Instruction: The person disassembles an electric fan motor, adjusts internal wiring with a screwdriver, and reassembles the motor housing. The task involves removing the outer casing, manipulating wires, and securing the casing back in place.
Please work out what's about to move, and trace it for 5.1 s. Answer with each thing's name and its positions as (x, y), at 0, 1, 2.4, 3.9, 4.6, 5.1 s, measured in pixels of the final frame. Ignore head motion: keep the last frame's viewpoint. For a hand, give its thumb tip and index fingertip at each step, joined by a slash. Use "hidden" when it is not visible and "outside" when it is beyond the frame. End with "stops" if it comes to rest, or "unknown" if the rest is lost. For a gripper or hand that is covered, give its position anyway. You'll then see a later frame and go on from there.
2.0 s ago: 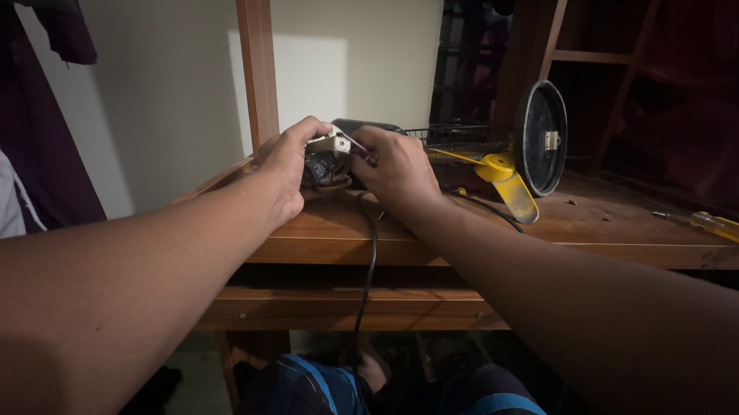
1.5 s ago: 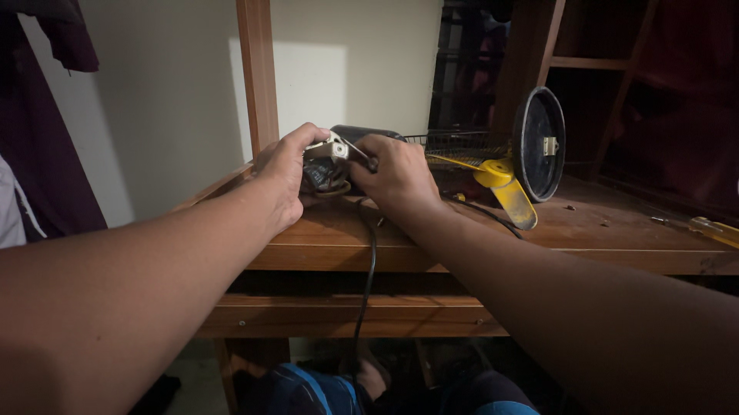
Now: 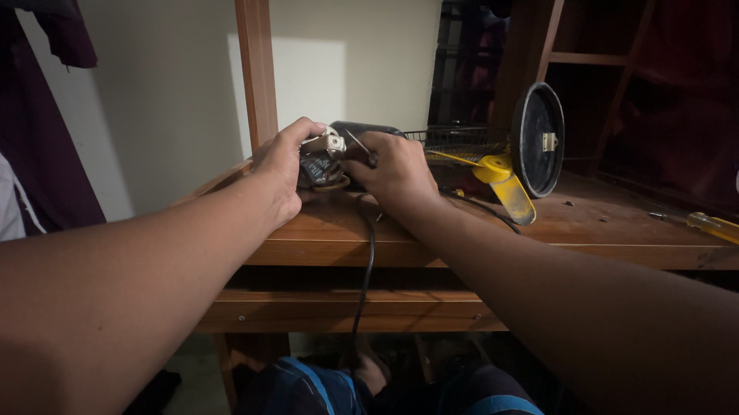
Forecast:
small clear-handled screwdriver: (368, 154) (368, 167) (373, 168) (373, 173) stops
left hand: (322, 127)/(325, 138) (308, 123)/(306, 133) (313, 124)/(316, 132) (317, 127)/(309, 137) (317, 129)/(318, 137) (320, 128)/(325, 138)
right hand: (346, 168)/(356, 159) (365, 177)/(353, 153) (372, 173)/(369, 162) (370, 179)/(375, 167) (376, 182)/(379, 165) (375, 175)/(379, 163)

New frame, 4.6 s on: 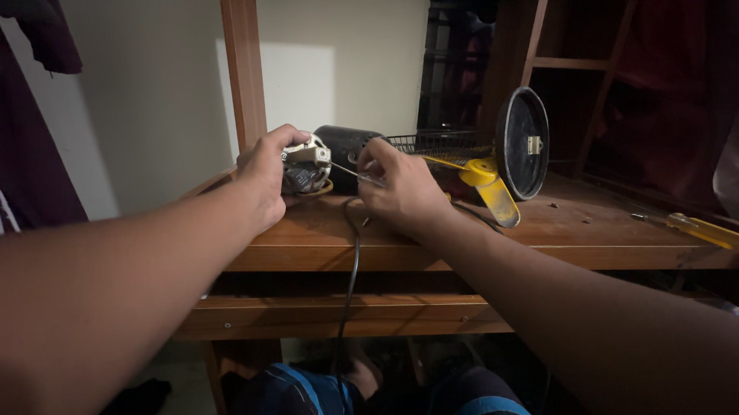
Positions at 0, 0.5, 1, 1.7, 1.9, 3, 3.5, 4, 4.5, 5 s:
right hand: (364, 186)/(367, 169) (363, 179)/(367, 167) (366, 176)/(360, 172) (360, 179)/(364, 175) (361, 184)/(364, 167) (357, 188)/(368, 170) (359, 170)/(360, 176) (357, 180)/(361, 168) (359, 187)/(365, 170) (357, 172)/(366, 177)

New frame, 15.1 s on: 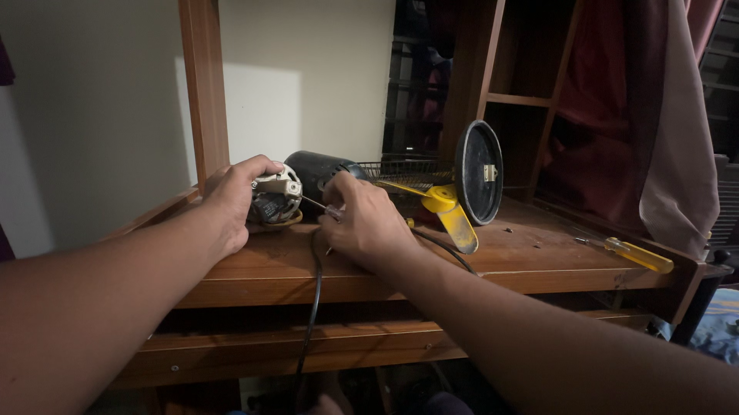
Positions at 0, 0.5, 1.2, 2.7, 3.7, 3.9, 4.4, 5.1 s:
right hand: (327, 218)/(334, 202) (322, 206)/(327, 206) (320, 209)/(326, 207) (325, 218)/(331, 206) (320, 212)/(325, 215) (319, 206)/(332, 223) (325, 217)/(333, 212) (321, 218)/(332, 209)

